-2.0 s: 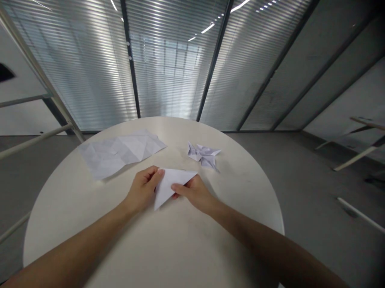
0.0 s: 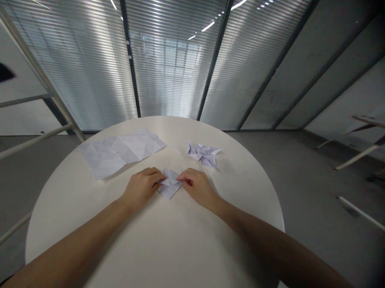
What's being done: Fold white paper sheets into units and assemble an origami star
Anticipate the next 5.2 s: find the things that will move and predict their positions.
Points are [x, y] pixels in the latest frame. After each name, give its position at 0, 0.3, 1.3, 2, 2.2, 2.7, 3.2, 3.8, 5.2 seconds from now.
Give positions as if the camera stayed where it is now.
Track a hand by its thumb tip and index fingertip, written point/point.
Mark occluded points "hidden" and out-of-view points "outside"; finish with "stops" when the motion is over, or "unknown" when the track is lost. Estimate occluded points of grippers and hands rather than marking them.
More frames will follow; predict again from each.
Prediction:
folded white paper unit: [170, 184] [169, 184] [169, 187] [170, 188] [171, 189] [171, 175] [172, 181] [173, 180] [177, 190]
left hand: [160, 182]/[167, 180] [162, 189]/[164, 189] [162, 181]/[155, 183] [163, 183]/[161, 179] [165, 184]/[163, 179] [163, 177]/[164, 177] [164, 189]/[165, 190] [166, 185]/[165, 172] [172, 194]/[170, 192]
right hand: [185, 181]/[176, 182] [183, 187]/[176, 189] [176, 181]/[181, 180] [177, 186]/[176, 178] [178, 187]/[177, 178] [180, 175]/[178, 175] [185, 187]/[178, 190] [181, 182]/[178, 169] [183, 196]/[183, 192]

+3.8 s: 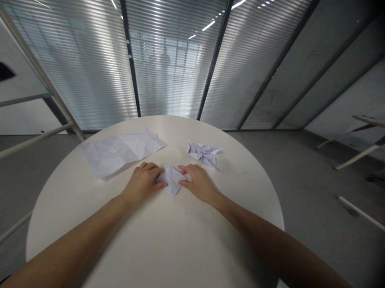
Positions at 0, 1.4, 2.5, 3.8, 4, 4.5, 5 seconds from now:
folded white paper unit: [173, 179] [177, 189] [174, 189] [171, 176] [172, 178] [173, 184] [172, 183]
left hand: [166, 184]/[165, 171] [172, 193]/[170, 191] [171, 183]/[166, 188] [167, 175]/[166, 180] [168, 176]/[165, 176] [173, 188]/[167, 186] [175, 195]/[166, 184]
right hand: [181, 181]/[178, 169] [183, 195]/[183, 191] [177, 186]/[185, 189] [169, 193]/[178, 205] [170, 186]/[175, 189] [172, 185]/[178, 193] [169, 192]/[176, 184]

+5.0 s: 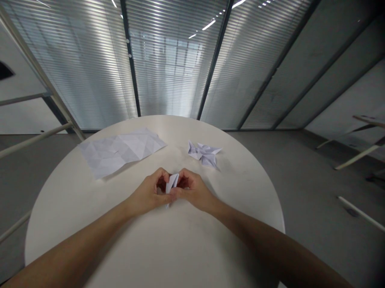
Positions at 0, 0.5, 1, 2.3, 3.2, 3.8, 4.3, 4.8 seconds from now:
folded white paper unit: [173, 184] [173, 182] [172, 188] [173, 190] [175, 190] [174, 192] [174, 192] [173, 181]
left hand: [176, 196]/[167, 184] [174, 187]/[169, 179] [167, 183]/[168, 185] [170, 184]/[165, 189] [169, 183]/[176, 178] [167, 186]/[170, 181] [170, 185]/[172, 178] [171, 183]/[170, 183]
right hand: [170, 192]/[177, 185] [174, 185]/[176, 177] [178, 183]/[174, 182] [179, 186]/[184, 188] [180, 184]/[183, 179] [177, 188]/[178, 180] [177, 189]/[178, 184] [177, 183]/[179, 182]

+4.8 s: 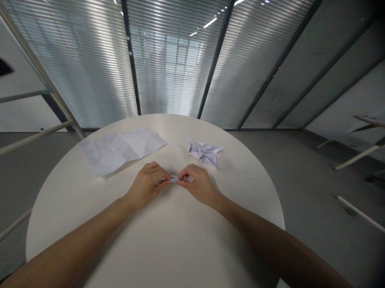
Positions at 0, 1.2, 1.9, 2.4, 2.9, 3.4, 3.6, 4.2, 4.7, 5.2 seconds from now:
left hand: [172, 181]/[171, 181] [166, 182]/[168, 168] [165, 179]/[168, 182] [167, 188]/[165, 190] [171, 188]/[166, 190] [170, 183]/[165, 185] [172, 184]/[168, 183] [171, 184]/[168, 183] [172, 182]/[163, 189] [171, 182]/[160, 189]
right hand: [177, 181]/[180, 181] [178, 179]/[175, 170] [178, 179]/[180, 181] [182, 187]/[178, 188] [178, 192]/[180, 187] [175, 183]/[178, 183] [174, 184]/[177, 184] [174, 188]/[185, 192] [175, 184]/[188, 189] [177, 184]/[188, 189]

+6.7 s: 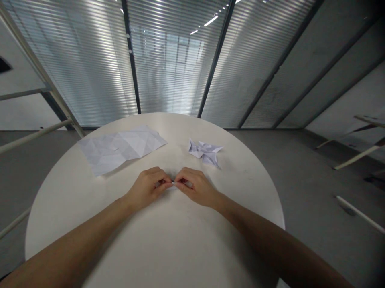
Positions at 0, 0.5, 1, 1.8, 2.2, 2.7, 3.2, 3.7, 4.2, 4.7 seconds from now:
folded white paper unit: [173, 185] [174, 176] [178, 172] [177, 163] [177, 164] [177, 169] [177, 170] [177, 168] [172, 173] [173, 179]
left hand: [172, 183]/[170, 185] [173, 179]/[171, 181] [165, 169]/[162, 173] [153, 160]/[151, 162] [154, 161]/[152, 163] [158, 164]/[155, 166] [159, 165]/[156, 166] [164, 169]/[158, 158] [169, 175]/[167, 176] [172, 180]/[170, 182]
right hand: [177, 184]/[178, 185] [179, 177]/[180, 180] [194, 163]/[193, 166] [201, 158]/[201, 162] [200, 158]/[201, 162] [188, 173]/[191, 159] [181, 177]/[184, 166] [186, 168]/[194, 165] [178, 176]/[185, 169] [176, 180]/[178, 185]

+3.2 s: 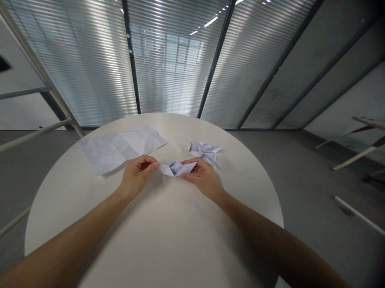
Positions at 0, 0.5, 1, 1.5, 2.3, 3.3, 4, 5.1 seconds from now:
folded white paper unit: [177, 169] [177, 168] [172, 172] [173, 178] [174, 175] [210, 142] [209, 149] [208, 152]
left hand: [160, 164]/[157, 166] [164, 168]/[158, 157] [170, 174]/[168, 176] [173, 179]/[171, 181] [169, 174]/[167, 172] [161, 163]/[161, 164] [161, 164]/[162, 166] [133, 164]/[132, 159]
right hand: [181, 176]/[184, 165] [186, 168]/[194, 165] [178, 175]/[185, 168] [176, 180]/[178, 184] [181, 182]/[182, 180] [220, 148]/[218, 146] [215, 149]/[217, 147] [218, 151]/[216, 149]

